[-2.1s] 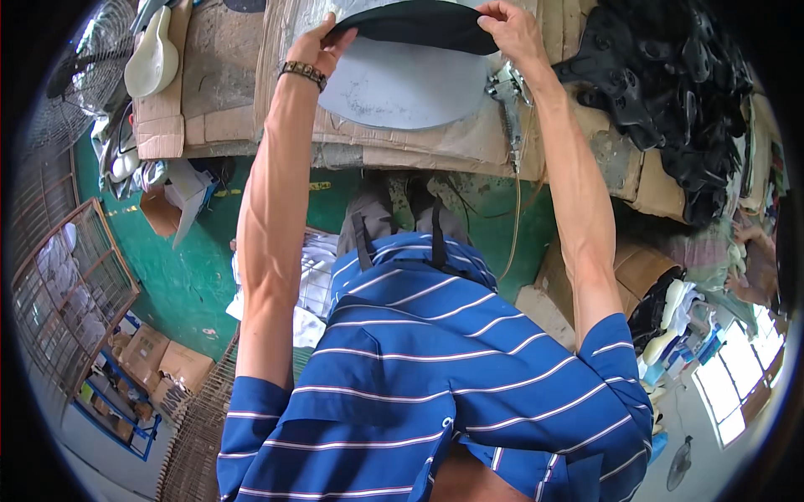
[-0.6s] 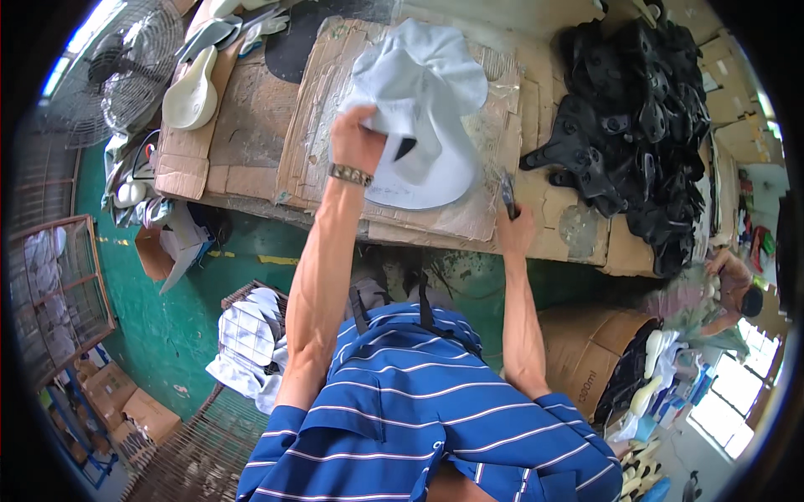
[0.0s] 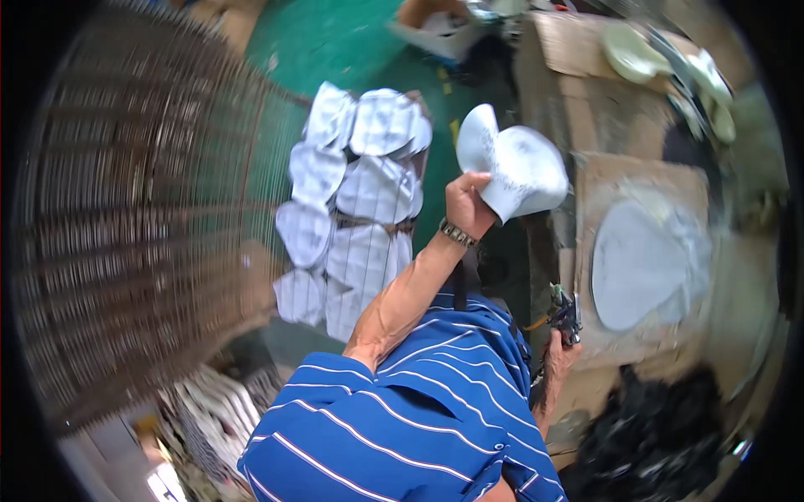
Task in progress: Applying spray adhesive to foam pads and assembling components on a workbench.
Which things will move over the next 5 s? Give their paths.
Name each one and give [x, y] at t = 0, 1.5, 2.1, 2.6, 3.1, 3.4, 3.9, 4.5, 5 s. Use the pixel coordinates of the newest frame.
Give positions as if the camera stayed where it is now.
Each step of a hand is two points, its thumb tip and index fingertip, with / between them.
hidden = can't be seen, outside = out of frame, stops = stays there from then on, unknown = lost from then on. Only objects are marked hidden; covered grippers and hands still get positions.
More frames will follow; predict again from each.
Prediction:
metal spray gun: [565, 316] [501, 200] [563, 310] [567, 444] [568, 432] [547, 423] [572, 413] [585, 428] [531, 444]
grey saddle-shaped pad: [515, 163] [303, 232] [303, 232] hidden hidden hidden hidden hidden hidden
left hand: [481, 177]/[496, 157] [332, 266]/[340, 270] [435, 215]/[433, 209] [438, 205]/[438, 203] [487, 189]/[486, 185] [458, 198]/[458, 196] [479, 196]/[478, 193] [465, 197]/[463, 194] [482, 201]/[482, 200]
right hand: [551, 333]/[552, 331] [506, 219]/[506, 204] [546, 309]/[555, 307] [548, 423]/[572, 429] [544, 417]/[571, 425] [523, 414]/[554, 416] [540, 403]/[576, 402] [567, 415]/[589, 421] [511, 433]/[537, 441]

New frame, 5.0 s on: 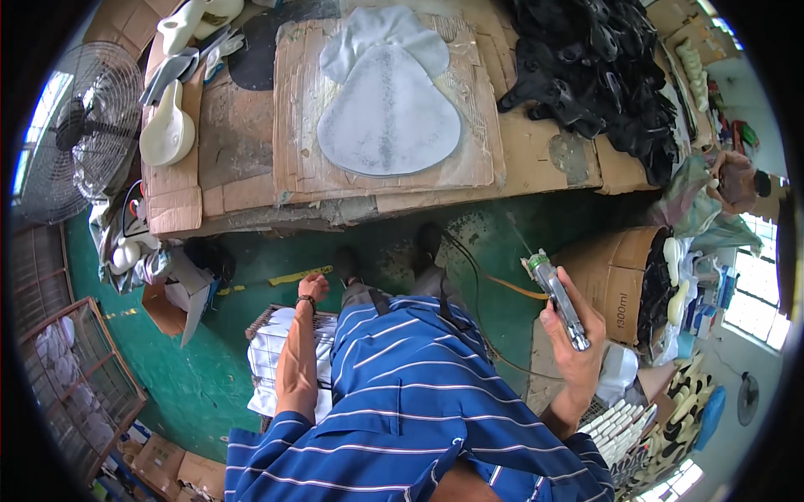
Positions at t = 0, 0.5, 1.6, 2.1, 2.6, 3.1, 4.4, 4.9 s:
metal spray gun: [557, 299] [518, 291] [523, 293] [548, 289] [564, 308] [573, 292] [516, 226] [411, 314]
grey saddle-shaped pad: [388, 115] [388, 115] [388, 115] [388, 115] [388, 115] [388, 116] [321, 351] [414, 412]
left hand: [324, 276]/[323, 274] [335, 282]/[334, 279] [331, 282]/[330, 280] [330, 287]/[329, 284] [329, 232]/[326, 225] [330, 166]/[321, 159] [344, 363]/[314, 349] [436, 427]/[430, 427]
right hand: [543, 312]/[560, 272] [511, 312]/[518, 257] [523, 308]/[527, 252] [535, 307]/[550, 253] [552, 332]/[567, 281] [560, 310]/[580, 259] [523, 245]/[497, 217] [432, 320]/[391, 314]

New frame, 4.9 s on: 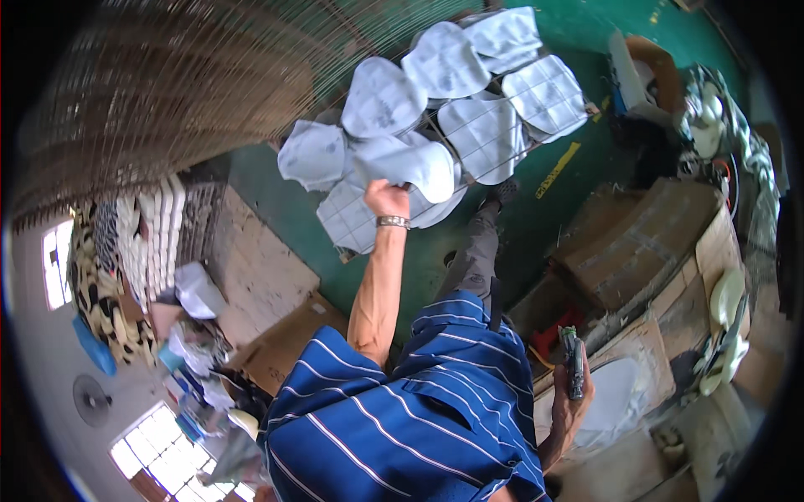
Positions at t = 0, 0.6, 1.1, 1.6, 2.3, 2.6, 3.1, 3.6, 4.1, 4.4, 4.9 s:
metal spray gun: [573, 361] [553, 317] [553, 354] [585, 417] [522, 486] [517, 478] [553, 475] [525, 482] [530, 486] [526, 478] [534, 477]
grey saddle-shaped pad: [408, 163] [352, 211] stops
left hand: [383, 179]/[383, 167] [368, 239]/[359, 256] [426, 230]/[418, 225] [520, 195]/[519, 198] [563, 231]/[563, 225] [546, 210]/[545, 205] [567, 230]/[565, 225] [559, 213]/[557, 209] [567, 244]/[566, 239] [567, 247]/[565, 242] [610, 335]/[614, 333]
right hand: [559, 369]/[581, 344] [543, 324]/[556, 300] [541, 360]/[561, 338] [576, 415]/[594, 415] [523, 479]/[526, 490] [512, 471]/[526, 484] [552, 467]/[561, 479] [527, 476]/[530, 487] [527, 479]/[537, 492] [522, 472]/[534, 483] [526, 474]/[538, 483]

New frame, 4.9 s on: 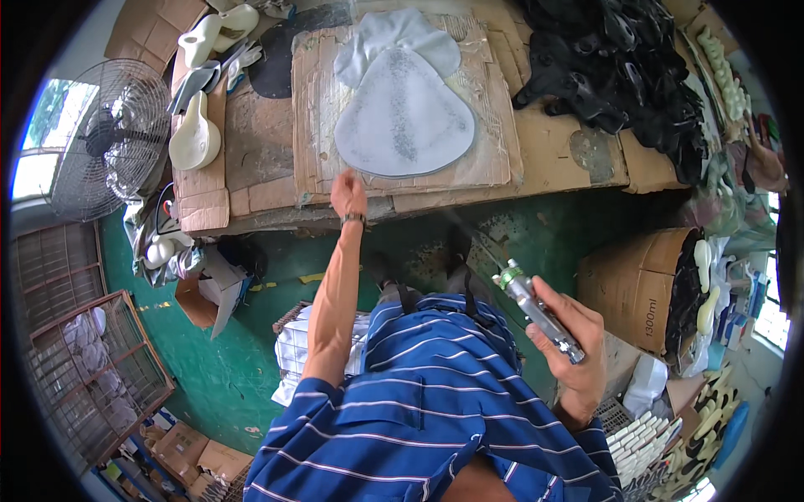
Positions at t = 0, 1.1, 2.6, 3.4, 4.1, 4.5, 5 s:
metal spray gun: [538, 311] [563, 260] [440, 309] [535, 232] [580, 213] [526, 212] [556, 187]
grey saddle-shaped pad: [403, 119] [343, 107] [440, 362] hidden hidden hidden hidden
left hand: [357, 179]/[350, 173] [297, 158]/[287, 109] [480, 355]/[482, 348] [352, 305]/[351, 301] [380, 319]/[380, 315] [370, 291]/[369, 287] [377, 311]/[377, 308]
right hand: [539, 326]/[546, 274] [556, 277]/[554, 238] [452, 317]/[424, 302] [537, 250]/[528, 201] [576, 241]/[568, 185] [529, 237]/[507, 177] [551, 207]/[542, 150]

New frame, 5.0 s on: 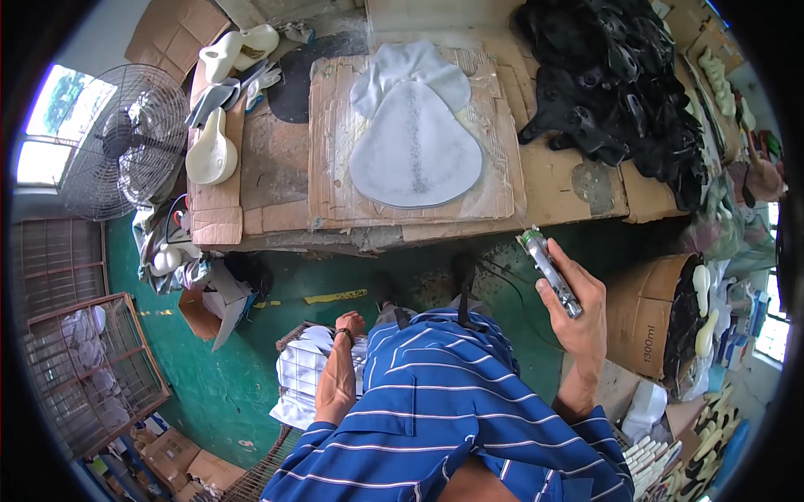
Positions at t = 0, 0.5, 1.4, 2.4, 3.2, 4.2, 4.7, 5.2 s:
metal spray gun: [550, 271] [553, 299] [573, 334] [470, 264] [401, 280] [482, 247] [490, 324] [465, 339]
grey saddle-shaped pad: [415, 149] [415, 149] [422, 149] [229, 443] [356, 396] hidden hidden hidden
grey saddle-shaped pad: hidden hidden hidden [366, 179] [366, 179] [366, 179] [366, 179] [338, 170]
left hand: [355, 312]/[356, 309] [362, 287]/[360, 283] [360, 189]/[352, 182] [281, 357]/[261, 343] [388, 359]/[390, 359] [394, 347]/[395, 347] [342, 324]/[338, 318] [352, 223]/[356, 215]
right hand: [540, 285]/[550, 238] [542, 325]/[549, 272] [560, 347]/[578, 305] [471, 260]/[454, 245] [409, 288]/[393, 275] [478, 264]/[465, 230] [486, 340]/[483, 296] [458, 353]/[459, 312]

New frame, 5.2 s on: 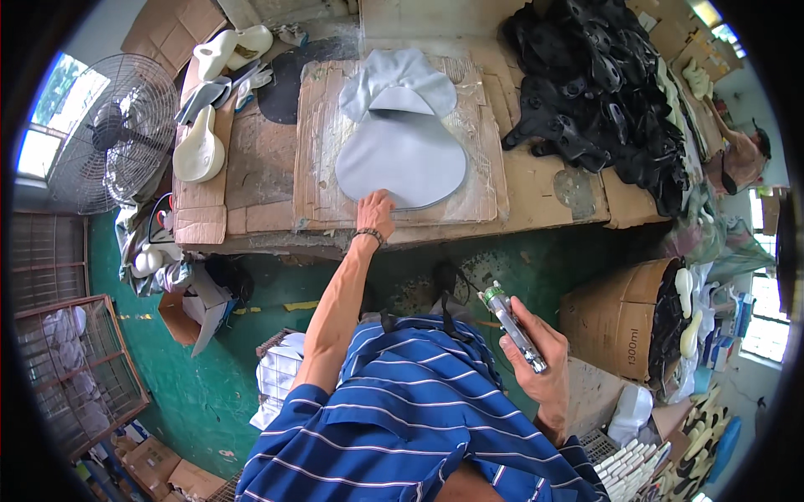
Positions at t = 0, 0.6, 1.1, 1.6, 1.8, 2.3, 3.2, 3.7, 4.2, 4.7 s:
metal spray gun: [514, 326] [518, 325] [517, 319] [498, 312] [503, 272] [530, 280] [546, 330] [534, 324] [555, 319] [501, 292]
grey saddle-shaped pad: [401, 154] [393, 149] [393, 149] [393, 149] [393, 149] [393, 149] [393, 149] [402, 147] [412, 132] [158, 263]
left hand: [384, 213]/[390, 206] [360, 251]/[370, 242] [341, 336]/[346, 335] [341, 300]/[348, 294] [340, 304]/[349, 300] [338, 315]/[346, 312] [341, 262]/[348, 256] [338, 193]/[333, 187] [354, 171]/[352, 165] [265, 237]/[256, 194]
right hand: [503, 340]/[513, 299] [513, 335]/[519, 289] [513, 332]/[520, 286] [493, 329]/[495, 284] [495, 291]/[500, 238] [521, 292]/[533, 248] [542, 340]/[552, 294] [523, 343]/[536, 302] [543, 330]/[558, 295] [499, 310]/[493, 275]

